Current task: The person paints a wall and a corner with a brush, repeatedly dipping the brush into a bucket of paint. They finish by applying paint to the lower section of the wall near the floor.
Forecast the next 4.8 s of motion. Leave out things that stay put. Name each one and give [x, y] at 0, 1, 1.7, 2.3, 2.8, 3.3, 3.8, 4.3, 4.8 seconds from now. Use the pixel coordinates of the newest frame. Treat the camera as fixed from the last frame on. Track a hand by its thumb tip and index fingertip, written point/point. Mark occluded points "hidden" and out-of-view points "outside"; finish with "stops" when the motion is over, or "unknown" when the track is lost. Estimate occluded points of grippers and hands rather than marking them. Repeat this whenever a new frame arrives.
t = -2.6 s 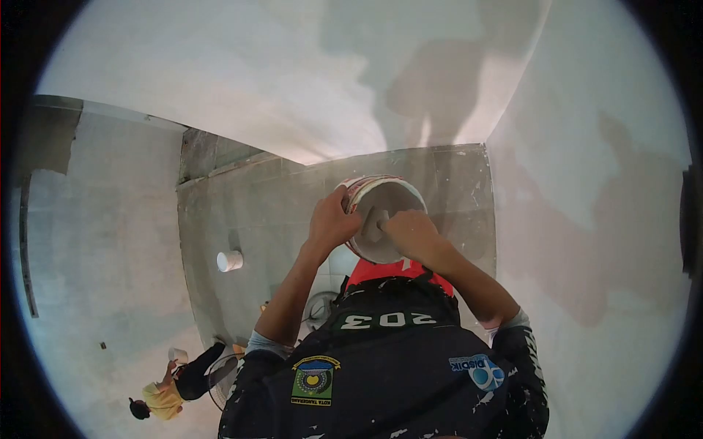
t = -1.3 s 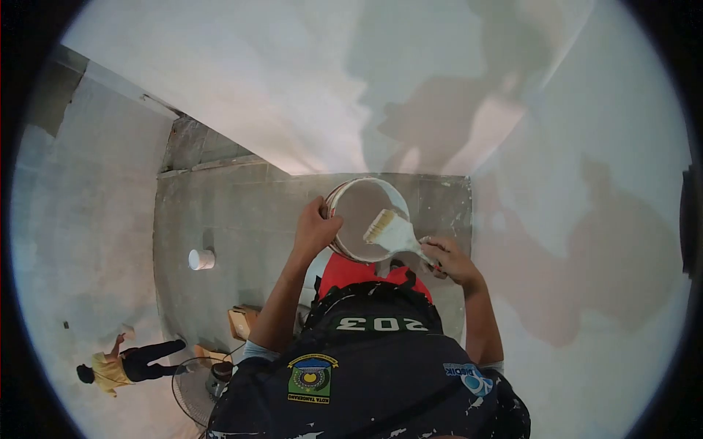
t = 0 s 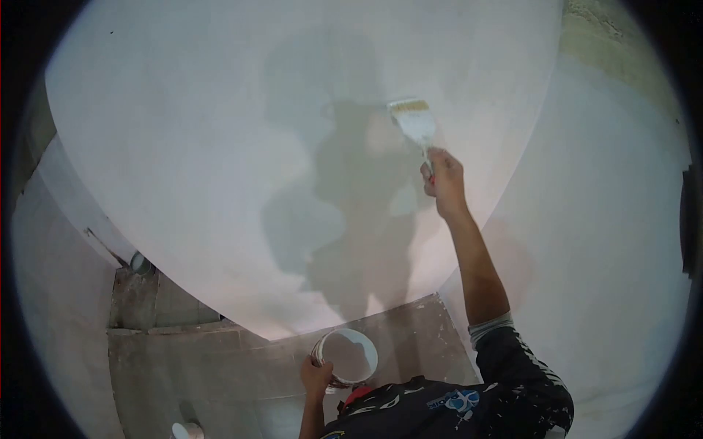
white paint bucket: [346, 358] [337, 363] [337, 359] [374, 343] [393, 348] [384, 353] [388, 351] [391, 352] [398, 330]
white paintbrush: [415, 124] [400, 222] [424, 221] [430, 167] [448, 75] [428, 181] [458, 58] [427, 191] [419, 322]
left hand: [328, 362]/[319, 364] [317, 365]/[310, 365] [320, 362]/[310, 364] [355, 347]/[345, 350] [372, 352]/[362, 356] [366, 359]/[357, 363] [368, 357]/[358, 362] [373, 357]/[361, 360] [375, 333]/[365, 335]
right hand: [430, 153]/[423, 164] [413, 226]/[409, 236] [436, 217]/[434, 228] [440, 179]/[434, 188] [457, 85]/[456, 93] [434, 197]/[431, 207] [461, 68]/[465, 73] [437, 201]/[434, 217] [445, 316]/[439, 317]

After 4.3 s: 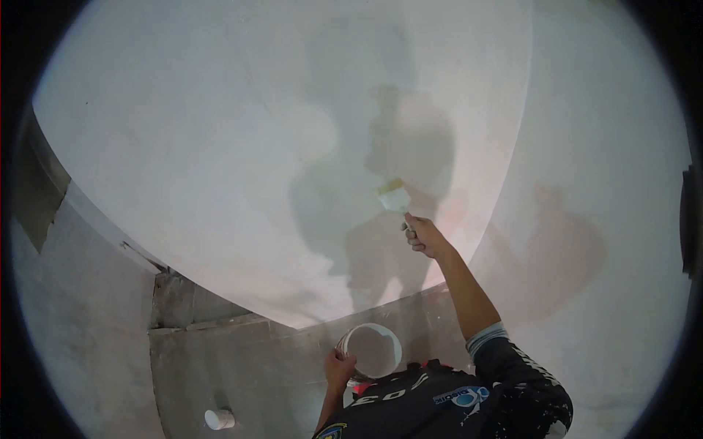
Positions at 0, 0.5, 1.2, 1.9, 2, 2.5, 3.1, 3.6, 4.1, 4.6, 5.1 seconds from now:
white paint bucket: [370, 351] [373, 333] [388, 331] [390, 332] [390, 334] [387, 333] [386, 323] [382, 330] stops
white paintbrush: [397, 200] [388, 329] [387, 338] [379, 330] [381, 326] [384, 338] [415, 325] [405, 333] [436, 255] [462, 149] [485, 41]
left hand: [352, 355]/[343, 357] [351, 335]/[343, 336] [367, 326]/[357, 326] [363, 327]/[354, 327] [364, 327]/[356, 326] [362, 326]/[354, 326] [364, 323]/[355, 326] [357, 331]/[349, 334] [359, 328]/[351, 330] stops
right hand: [407, 210]/[406, 226] [413, 325]/[409, 325] [394, 338]/[395, 337] [389, 333]/[389, 330] [388, 330]/[388, 328] [397, 337]/[398, 334] [441, 325]/[438, 331] [429, 336]/[429, 343] [461, 268]/[454, 278] [478, 154]/[475, 165] [517, 61]/[513, 74]

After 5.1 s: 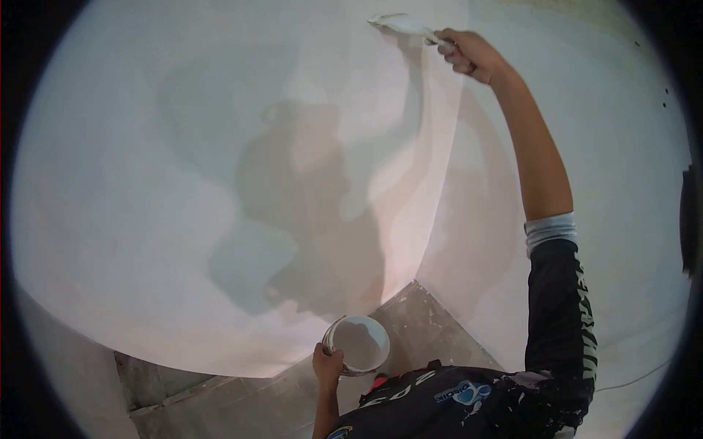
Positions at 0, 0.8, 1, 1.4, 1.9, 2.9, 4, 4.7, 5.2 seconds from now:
white paint bucket: [357, 345] [361, 348] [360, 346] [378, 336] [398, 325] [396, 330] [404, 324] [403, 316] [391, 297]
white paintbrush: [404, 24] [418, 22] [421, 32] [428, 95] [420, 98] [438, 149] [455, 96] [452, 129] [409, 290]
left hand: [338, 350]/[329, 351] [342, 352]/[334, 352] [342, 351]/[334, 352] [359, 342]/[351, 345] [380, 333]/[372, 337] [378, 335]/[369, 340] [387, 331]/[378, 334] [385, 322]/[374, 327] [371, 304]/[362, 306]
right hand: [437, 35]/[435, 49] [445, 24]/[439, 35] [448, 37]/[440, 46] [444, 84]/[450, 93] [435, 105]/[432, 116] [452, 140]/[453, 148] [464, 89]/[467, 97] [465, 130]/[463, 137] [431, 276]/[421, 276]

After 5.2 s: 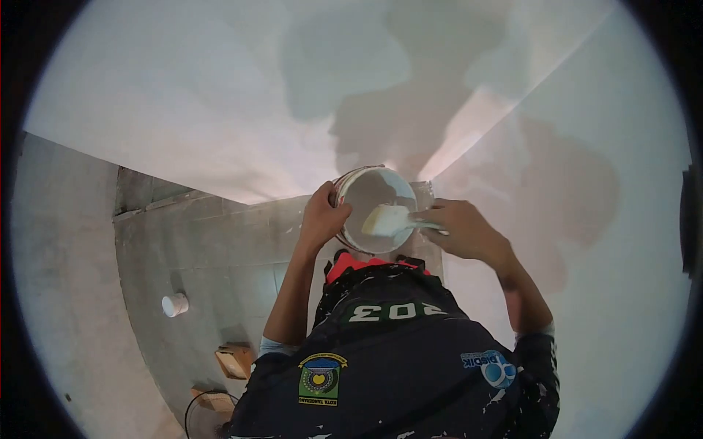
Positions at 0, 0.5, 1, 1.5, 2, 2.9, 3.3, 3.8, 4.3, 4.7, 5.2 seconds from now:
white paint bucket: [373, 209] [365, 208] [365, 204] [379, 207] [391, 221] [390, 209] [383, 222] stops
white paintbrush: [393, 221] [363, 209] [384, 208] [413, 220] [600, 107] hidden hidden [563, 34] [529, 90] [504, 126] [512, 121]
left hand: [345, 204]/[336, 199] [336, 200]/[324, 198] [340, 201]/[333, 197] [349, 202]/[337, 200] [358, 214]/[343, 212] [363, 205]/[351, 204] [354, 218]/[343, 217] stops
right hand: [430, 224]/[420, 214] [373, 219]/[374, 217] [411, 212]/[409, 214] [427, 251]/[422, 236] [593, 176]/[601, 150] unknown

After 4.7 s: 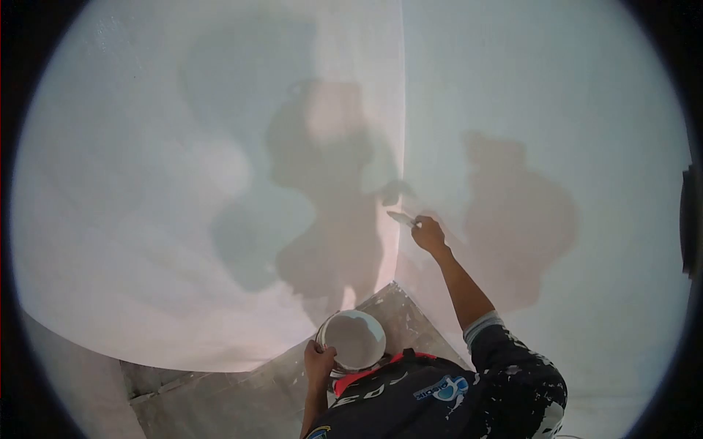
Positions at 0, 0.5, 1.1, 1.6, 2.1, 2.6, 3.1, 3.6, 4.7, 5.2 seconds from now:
white paint bucket: [351, 340] [353, 340] [349, 340] [344, 350] [336, 355] [342, 351] [344, 351] [348, 351] [351, 343] [344, 348]
white paintbrush: [402, 218] [404, 212] [406, 204] [443, 90] [440, 119] [435, 163] [385, 312] [350, 349] [372, 353] [369, 359]
left hand: [331, 348]/[322, 350] [331, 348]/[322, 350] [329, 345]/[319, 347] [323, 349]/[319, 338] [320, 351]/[313, 344] [326, 349]/[321, 338] [326, 346]/[321, 330] [327, 344]/[321, 335] stops
right hand: [414, 217]/[416, 212] outside [416, 212]/[421, 213] [427, 113]/[439, 118] [430, 126]/[428, 129] [422, 168]/[420, 171] [407, 318]/[407, 316] [364, 359]/[363, 356] [396, 365]/[400, 359] [387, 376]/[386, 381]

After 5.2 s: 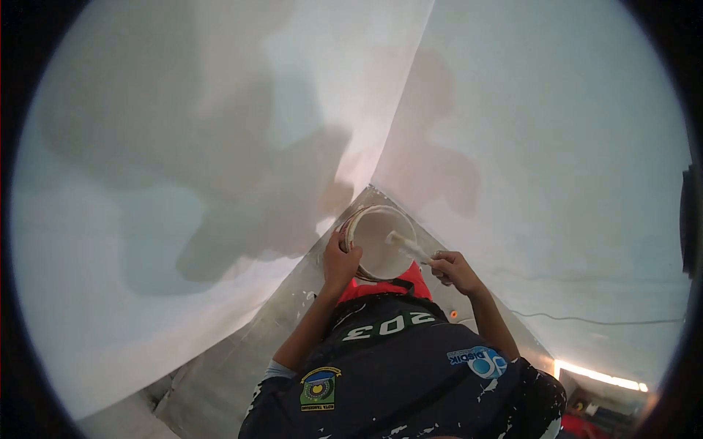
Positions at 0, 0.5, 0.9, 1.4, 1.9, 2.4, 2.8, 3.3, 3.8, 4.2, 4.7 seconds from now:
white paintbrush: [409, 247] [411, 244] [411, 248] [415, 230] [481, 146] outside [463, 57] [451, 73] [442, 85] [450, 96] [459, 112]
left hand: [358, 245]/[347, 242] [362, 242]/[350, 238] [364, 241]/[352, 236] [362, 242]/[350, 237] [361, 242]/[351, 217] [362, 242]/[351, 226] [361, 242]/[351, 227] [363, 241]/[350, 236] [358, 240]/[347, 235] [359, 241]/[349, 236] [357, 241]/[349, 230]
right hand: [434, 260]/[433, 266] [432, 260]/[430, 266] [434, 263]/[432, 269] [431, 258]/[430, 254] [482, 188]/[473, 187] outside [459, 52]/[449, 55] unknown

